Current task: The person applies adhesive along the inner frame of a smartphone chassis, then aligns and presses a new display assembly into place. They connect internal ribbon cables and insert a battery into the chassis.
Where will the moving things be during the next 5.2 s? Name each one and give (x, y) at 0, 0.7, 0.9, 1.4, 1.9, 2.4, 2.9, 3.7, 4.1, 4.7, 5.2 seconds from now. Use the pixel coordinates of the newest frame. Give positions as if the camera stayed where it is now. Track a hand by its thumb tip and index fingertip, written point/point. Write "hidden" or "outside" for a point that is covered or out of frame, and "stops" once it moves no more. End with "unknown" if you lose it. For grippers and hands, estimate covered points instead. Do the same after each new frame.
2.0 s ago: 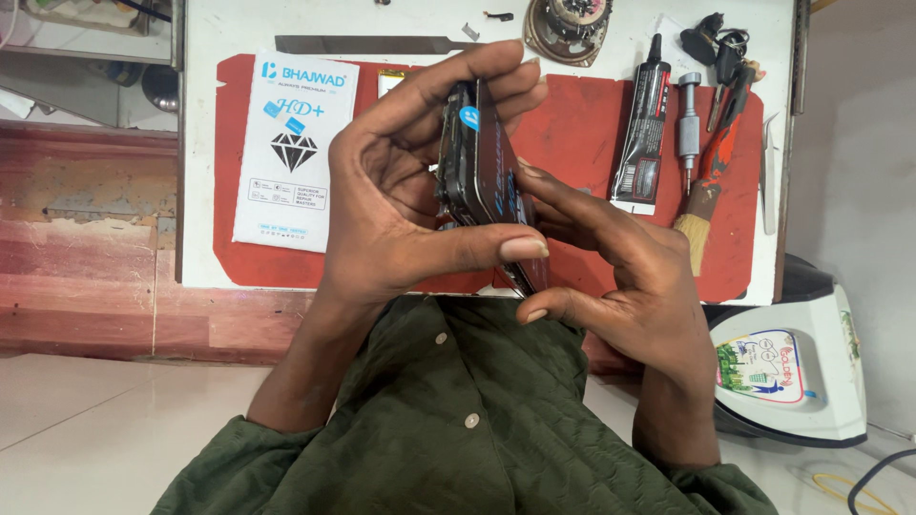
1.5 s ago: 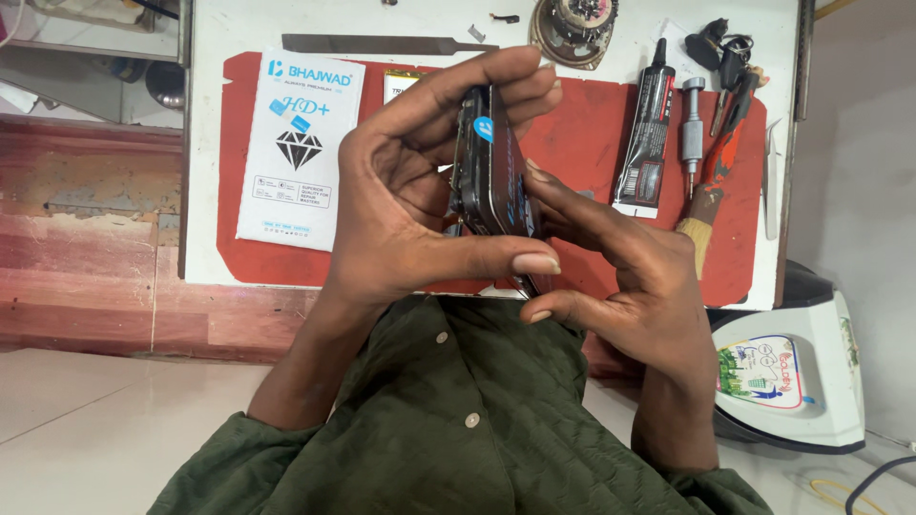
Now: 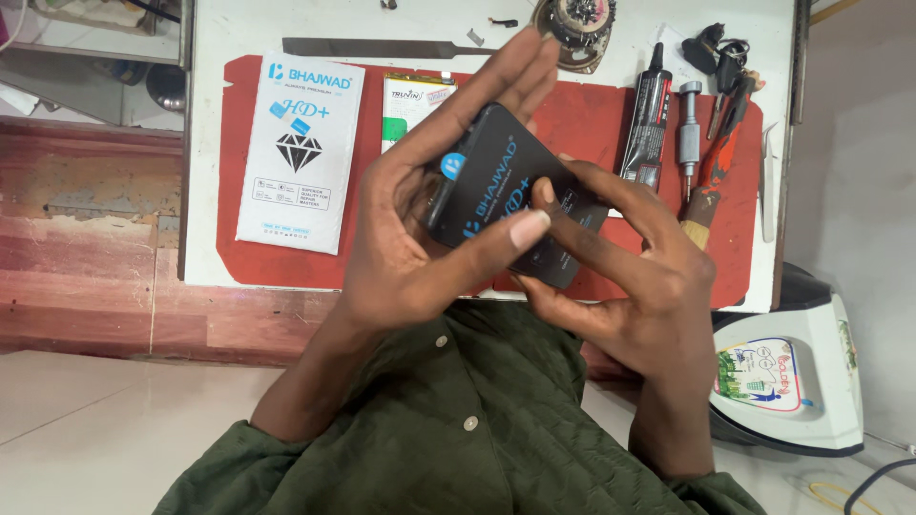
smartphone chassis with display: (515, 197) (496, 190) (496, 188) (499, 191) (492, 225) (533, 204) (511, 158) (542, 224) (538, 246) stops
left hand: (535, 220)/(505, 65) (418, 133)/(380, 8) (416, 132)/(368, 10) (423, 138)/(369, 8) (415, 213)/(378, 130) (452, 212)/(464, 48) (413, 113)/(497, 52) (475, 159)/(577, 143) (493, 183)/(590, 203) (566, 238)/(591, 219) (560, 254)/(574, 188)
right hand: (529, 274)/(540, 199) (639, 243)/(624, 197) (609, 239)/(608, 224) (621, 232)/(615, 208) (596, 248)/(589, 240) (607, 251)/(638, 252) (543, 266)/(558, 233) (597, 174)/(620, 132) (573, 171)/(578, 137) (596, 149)/(608, 141) (585, 202)/(608, 149)

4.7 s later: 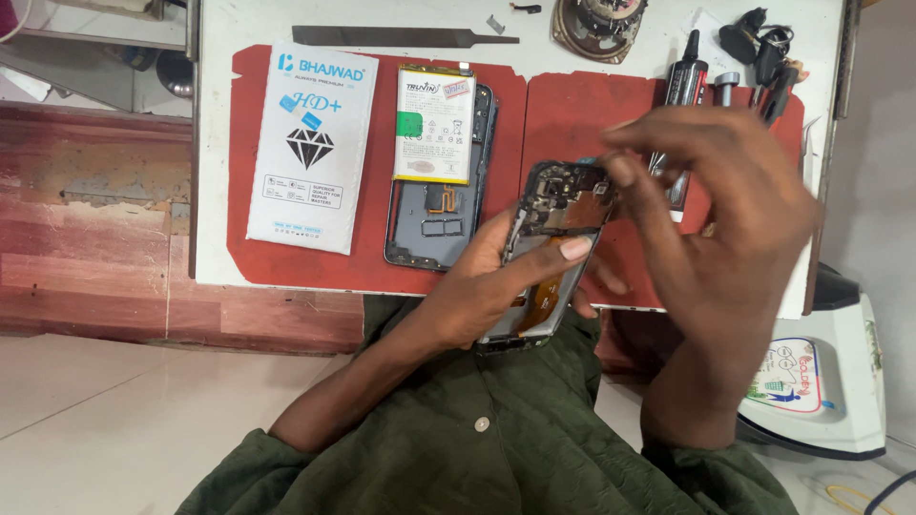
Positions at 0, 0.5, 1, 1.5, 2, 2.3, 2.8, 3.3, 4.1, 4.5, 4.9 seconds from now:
smartphone chassis with display: (545, 255) (547, 257) (543, 254) (549, 257) (550, 264) (552, 263) (551, 264) (542, 258) (527, 225) (530, 223) (532, 218)
left hand: (582, 245)/(608, 223) (575, 262)/(592, 191) (530, 215)/(576, 168) (535, 209)/(585, 195) (541, 227)/(590, 221) (544, 222)/(596, 221) (543, 225)/(600, 215) (514, 227)/(542, 194) (505, 210)/(543, 162) (518, 209)/(543, 124) (529, 210)/(533, 103)
right hand: (617, 154)/(630, 146) (604, 209)/(631, 155) (593, 202)/(620, 162) (577, 195)/(601, 152) (558, 203)/(571, 171) (578, 205)/(586, 154) (592, 209)/(605, 155) (580, 224)/(608, 136) (536, 262)/(559, 232) (540, 255)/(573, 208) (539, 236)/(565, 188)

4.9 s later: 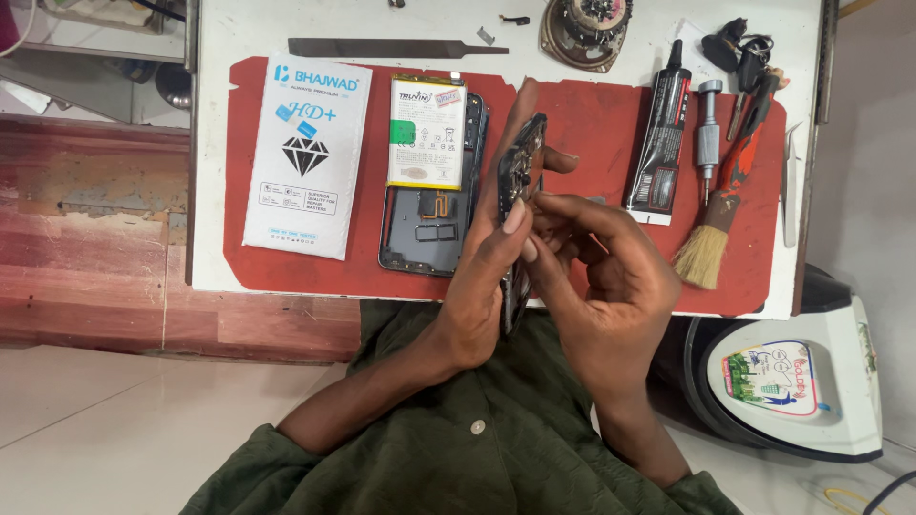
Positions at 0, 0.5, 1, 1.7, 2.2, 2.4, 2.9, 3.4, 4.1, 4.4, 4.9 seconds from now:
smartphone chassis with display: (518, 225) (513, 219) (512, 218) (506, 218) (519, 217) (522, 219) (524, 221) (530, 225) (535, 236) stops
left hand: (513, 217)/(516, 113) (504, 201)/(504, 110) (500, 196)/(497, 104) (495, 195)/(489, 101) (495, 188)/(521, 114) (498, 176)/(554, 160) (484, 170)/(552, 145) (490, 184)/(559, 160) (508, 189)/(549, 122) stops
right hand: (526, 242)/(549, 195) (526, 242)/(570, 184) (519, 249)/(548, 192) (523, 251)/(562, 213) (529, 245)/(547, 198) (527, 244)/(548, 194) (523, 248)/(546, 199) (525, 252)/(550, 198) (534, 248)/(556, 205) stops

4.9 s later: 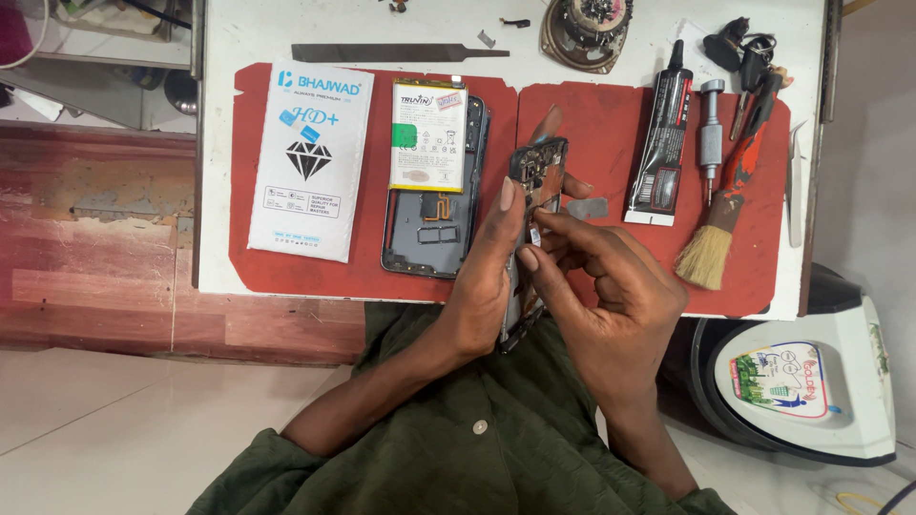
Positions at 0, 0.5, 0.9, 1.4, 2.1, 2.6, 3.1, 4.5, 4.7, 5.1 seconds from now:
left hand: (503, 185)/(549, 121) (500, 185)/(549, 121) (504, 189)/(551, 121) (501, 184)/(548, 123) (506, 186)/(553, 120) (499, 181)/(549, 123) (490, 191)/(541, 148) (499, 184)/(542, 127) stops
right hand: (533, 254)/(551, 211) (532, 253)/(550, 210) (531, 254)/(550, 210) (532, 244)/(548, 210) (531, 247)/(558, 204) (537, 244)/(544, 211) (537, 239)/(535, 212) (555, 231)/(542, 213) (550, 231)/(544, 215) (562, 236)/(548, 219)

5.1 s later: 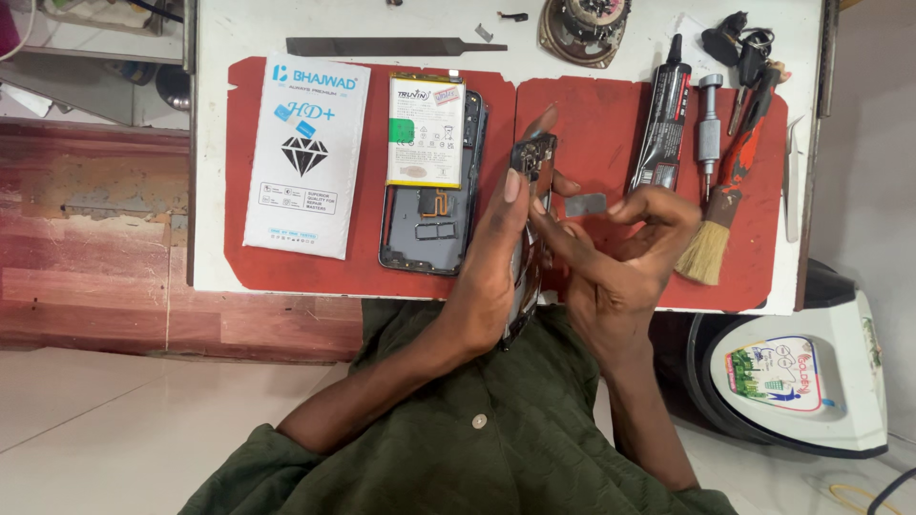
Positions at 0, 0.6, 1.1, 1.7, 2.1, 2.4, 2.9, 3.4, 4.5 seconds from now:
left hand: (508, 182)/(547, 121) (496, 181)/(537, 129) (497, 182)/(542, 126) (484, 182)/(547, 164) (464, 166)/(546, 137) (476, 177)/(569, 183) (481, 207)/(547, 195) (483, 190)/(564, 184) (546, 269)/(540, 140)
right hand: (562, 231)/(548, 214) (571, 231)/(538, 207) (560, 227)/(533, 214) (565, 226)/(537, 205) (525, 291)/(640, 142) (510, 274)/(611, 135) (519, 260)/(565, 140) (525, 240)/(545, 170) (571, 213)/(565, 155)

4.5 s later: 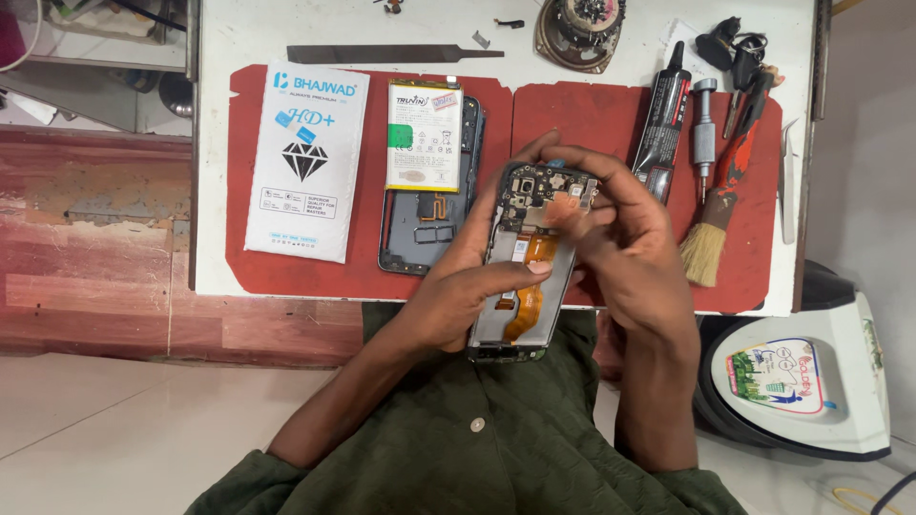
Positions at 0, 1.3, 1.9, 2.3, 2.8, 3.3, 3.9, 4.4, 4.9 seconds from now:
smartphone chassis with display: (531, 262) (531, 269) (534, 270) (527, 266) (531, 258) (485, 260) (355, 230) (357, 231) (361, 236)
white battery with yellow edges: (424, 136) (424, 136) (424, 136) (424, 136) (424, 136) (424, 136) (411, 137) (404, 137) (478, 76)
left hand: (543, 273)/(535, 145) (545, 237)/(554, 161) (551, 235)/(557, 165) (538, 221)/(549, 180) (528, 204)/(552, 143) (469, 204)/(499, 155) (327, 176)/(345, 123) stops
right hand: (567, 218)/(561, 159) (576, 206)/(561, 168) (592, 194)/(571, 165) (576, 192)/(557, 159) (533, 292)/(626, 142) (516, 257)/(572, 141) (420, 141)/(458, 79) (412, 136)/(443, 91) (526, 58)/(521, 33)

